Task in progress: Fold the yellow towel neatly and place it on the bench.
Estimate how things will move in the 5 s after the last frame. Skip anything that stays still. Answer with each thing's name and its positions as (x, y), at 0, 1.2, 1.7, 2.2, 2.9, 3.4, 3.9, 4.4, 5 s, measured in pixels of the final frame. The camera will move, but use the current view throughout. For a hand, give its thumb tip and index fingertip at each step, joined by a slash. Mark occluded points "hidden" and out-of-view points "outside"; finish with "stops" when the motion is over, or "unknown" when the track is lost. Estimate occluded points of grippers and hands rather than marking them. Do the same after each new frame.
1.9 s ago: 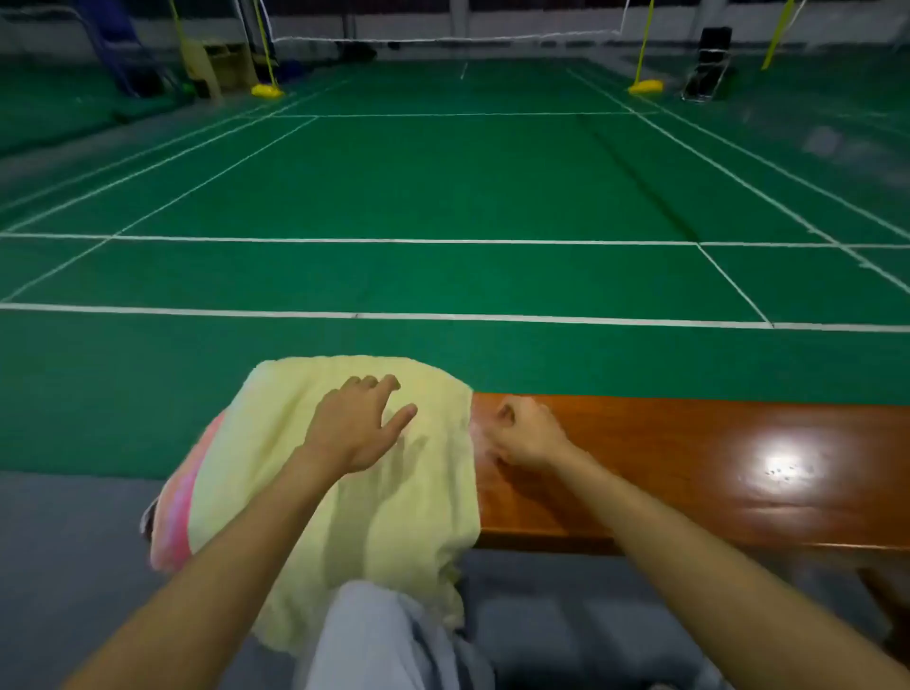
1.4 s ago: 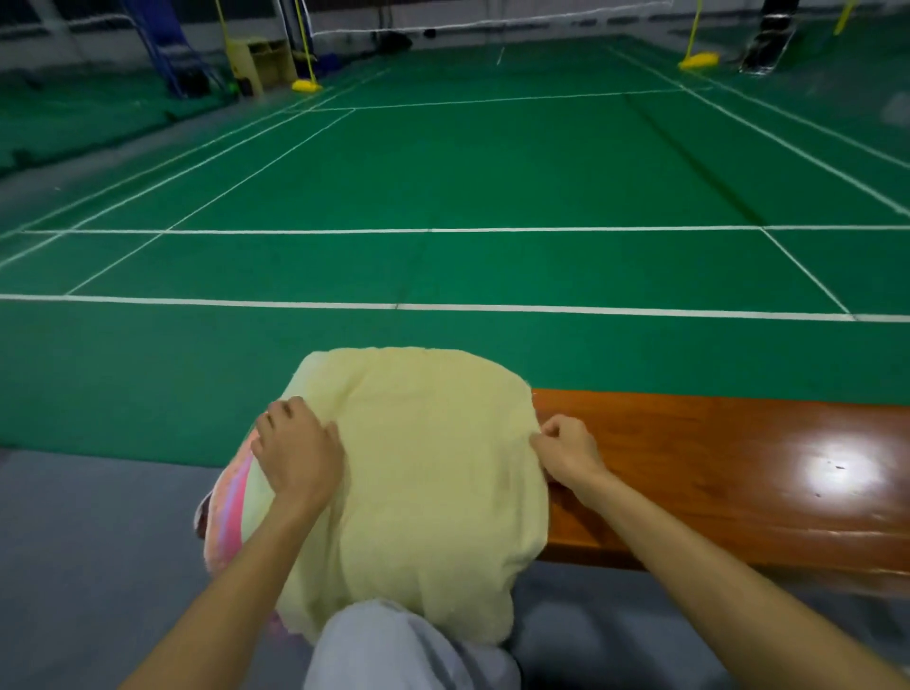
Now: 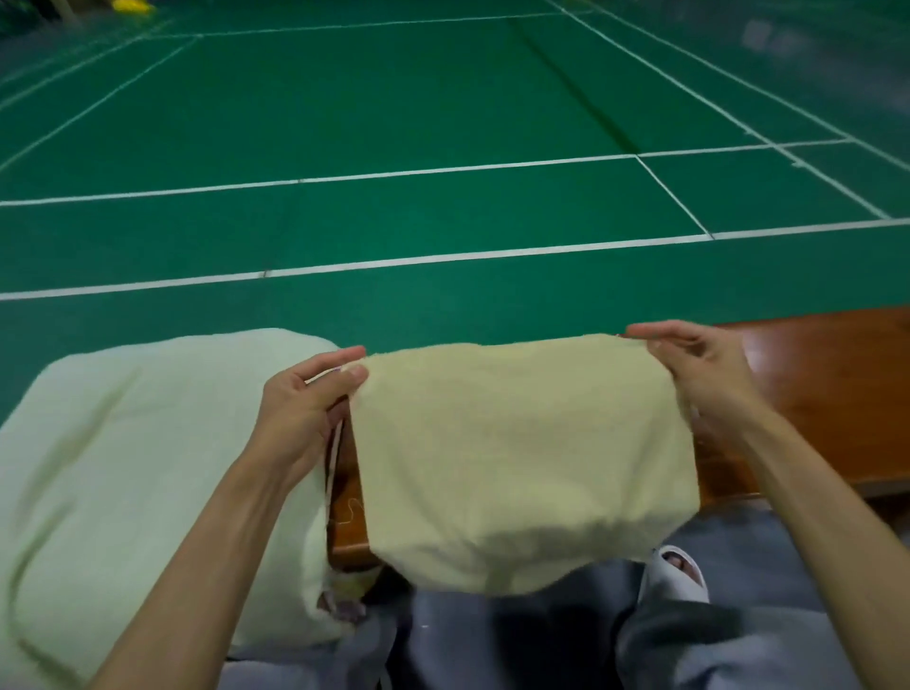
yellow towel: (519, 448) (502, 455) (503, 455) (501, 459) (566, 253) (550, 435) (542, 444) stops
left hand: (364, 371)/(365, 354) (377, 410)/(377, 381) (358, 406)/(359, 389) (344, 403)/(350, 409) (323, 162)/(327, 164) (401, 521)/(392, 521) (441, 418)/(436, 404) (454, 422)/(440, 379) (421, 414)/(412, 416)
right hand: (649, 345)/(633, 332) (638, 395)/(619, 380) (645, 400)/(636, 375) (631, 376)/(627, 363) (787, 122)/(784, 109) (742, 504)/(730, 495) (623, 398)/(617, 399) (608, 407)/(609, 363) (634, 394)/(645, 393)

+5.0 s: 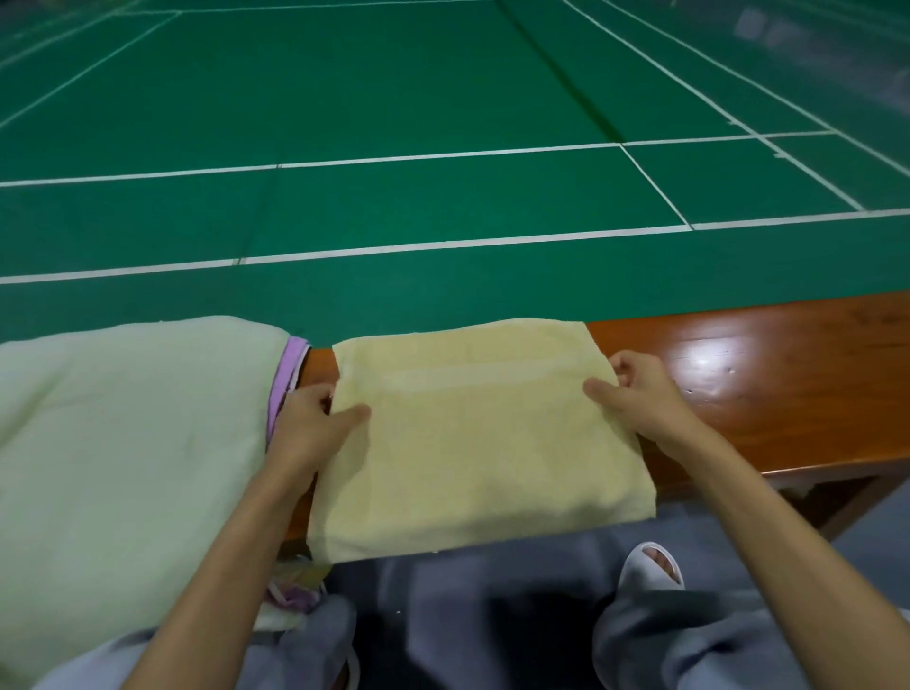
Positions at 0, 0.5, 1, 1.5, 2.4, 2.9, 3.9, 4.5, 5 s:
yellow towel: (476, 431) (483, 412) (472, 305) (477, 417) (469, 415) (475, 405) (500, 411) (449, 419) (431, 415)
left hand: (367, 402)/(356, 404) (333, 389)/(339, 357) (276, 315)/(270, 307) (356, 488)/(326, 475) (349, 394)/(328, 380) (442, 416)/(420, 358) (510, 428)/(474, 368) (441, 372)/(447, 346) (404, 389)/(402, 357)
right hand: (582, 383)/(593, 382) (633, 375)/(619, 344) (653, 287)/(659, 261) (628, 476)/(647, 463) (590, 379)/(604, 332) (507, 413)/(511, 351) (617, 381)/(622, 372) (436, 402)/(432, 295) (480, 419)/(489, 360)

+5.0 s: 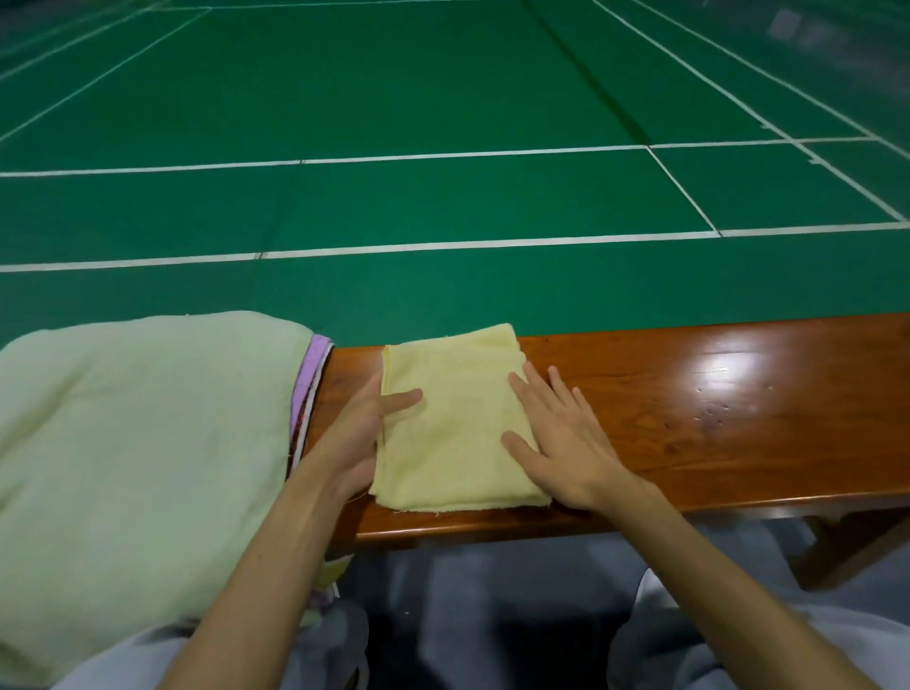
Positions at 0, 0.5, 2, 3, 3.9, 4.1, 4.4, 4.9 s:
yellow towel: (455, 423) (455, 405) (479, 423) (469, 400) (475, 405) (493, 383) (629, 339) outside
left hand: (429, 395)/(427, 362) (476, 425)/(472, 373) (424, 391)/(426, 399) (468, 407)/(463, 363) (452, 395)/(412, 398) (458, 371)/(451, 367) (574, 309)/(571, 272) (884, 315)/(909, 295)
right hand: (505, 429)/(515, 368) (475, 425)/(482, 368) (535, 391)/(527, 398) (479, 417)/(483, 365) (511, 387)/(539, 404) (537, 372)/(551, 364) (702, 335)/(737, 275) outside

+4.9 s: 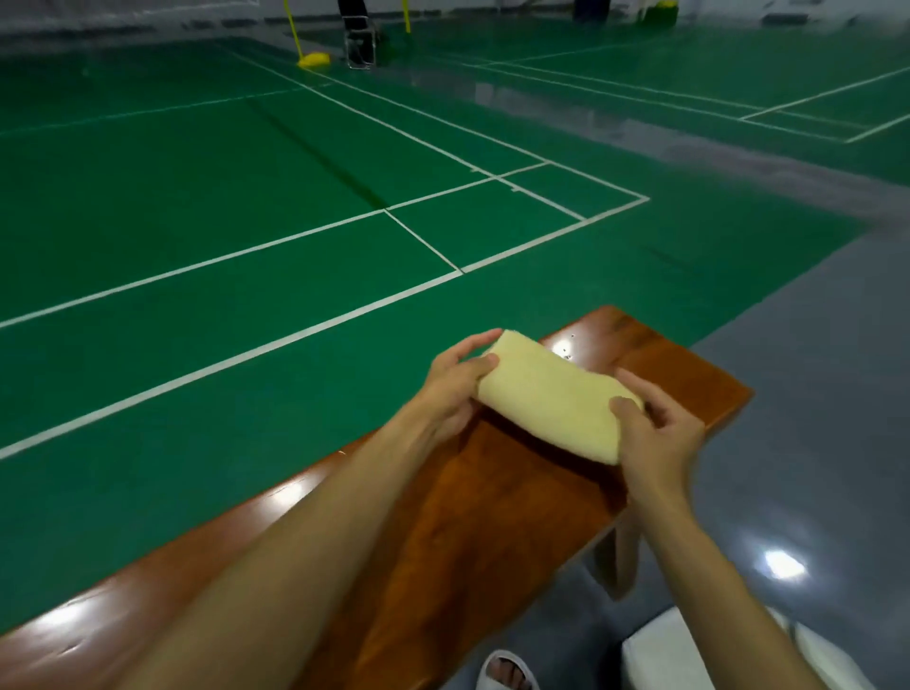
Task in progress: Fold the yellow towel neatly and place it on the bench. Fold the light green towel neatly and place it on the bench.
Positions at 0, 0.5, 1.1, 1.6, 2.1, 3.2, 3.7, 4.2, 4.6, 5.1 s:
yellow towel: (559, 400) (630, 391) (443, 469) stops
left hand: (497, 366)/(506, 340) (601, 368)/(608, 350) (358, 486)/(377, 423) outside unknown
right hand: (618, 400)/(622, 372) (657, 393)/(675, 383) (410, 501)/(438, 434) outside outside (206, 613)/(166, 610) (246, 619)/(227, 599) outside outside/(164, 599) (239, 629)/(252, 634)

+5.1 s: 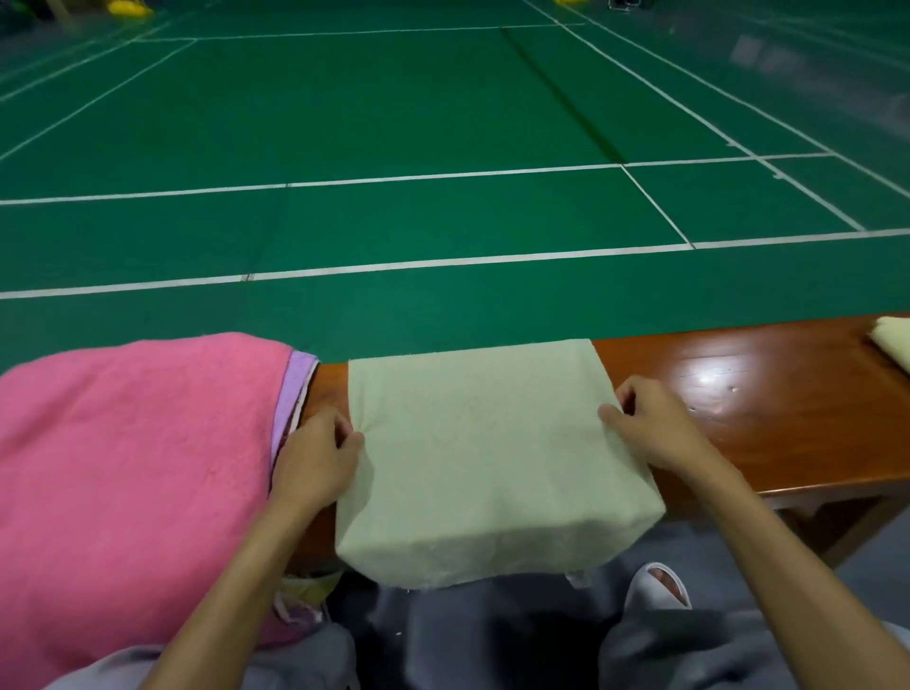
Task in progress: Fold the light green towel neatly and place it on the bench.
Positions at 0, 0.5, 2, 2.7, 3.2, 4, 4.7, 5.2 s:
light green towel: (488, 458) (494, 453) (477, 313) (482, 449) (477, 449) (479, 451) (469, 420) (475, 372)
left hand: (355, 430)/(349, 441) (337, 416)/(349, 388) (270, 293)/(288, 285) (361, 425)/(352, 450) (406, 428)/(390, 381) (352, 414)/(337, 433) (322, 394)/(324, 361) (318, 344)/(313, 329)
right hand: (599, 409)/(612, 414) (635, 391)/(619, 365) (681, 288)/(688, 269) (612, 442)/(620, 453) (544, 413)/(543, 368) (590, 403)/(608, 409) (623, 384)/(619, 353) (632, 309)/(641, 292)

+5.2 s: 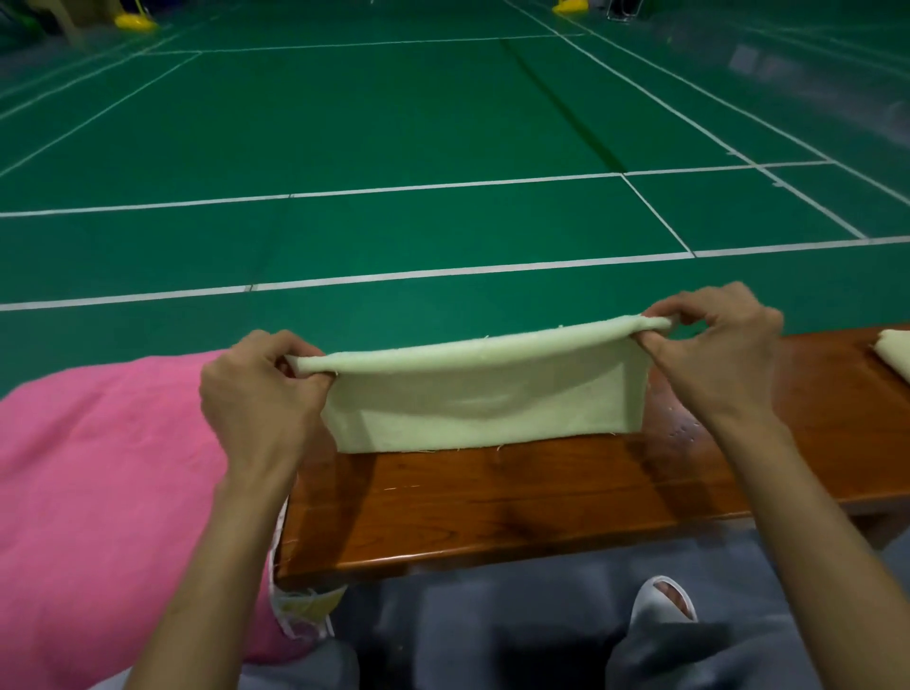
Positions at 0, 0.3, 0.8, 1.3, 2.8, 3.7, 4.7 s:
light green towel: (483, 391) (474, 352) (476, 461) (479, 458) (441, 462) (433, 451) (460, 460)
left hand: (326, 364)/(321, 349) (294, 370)/(301, 361) (387, 507)/(360, 468) (428, 451)/(406, 399) (430, 412)/(451, 395) (436, 454)/(431, 400) (452, 579)/(444, 450)
right hand: (639, 327)/(648, 310) (643, 338)/(650, 330) (578, 476)/(609, 454) (536, 431)/(542, 384) (450, 413)/(460, 320) (443, 466)/(446, 407) (509, 562)/(490, 463)

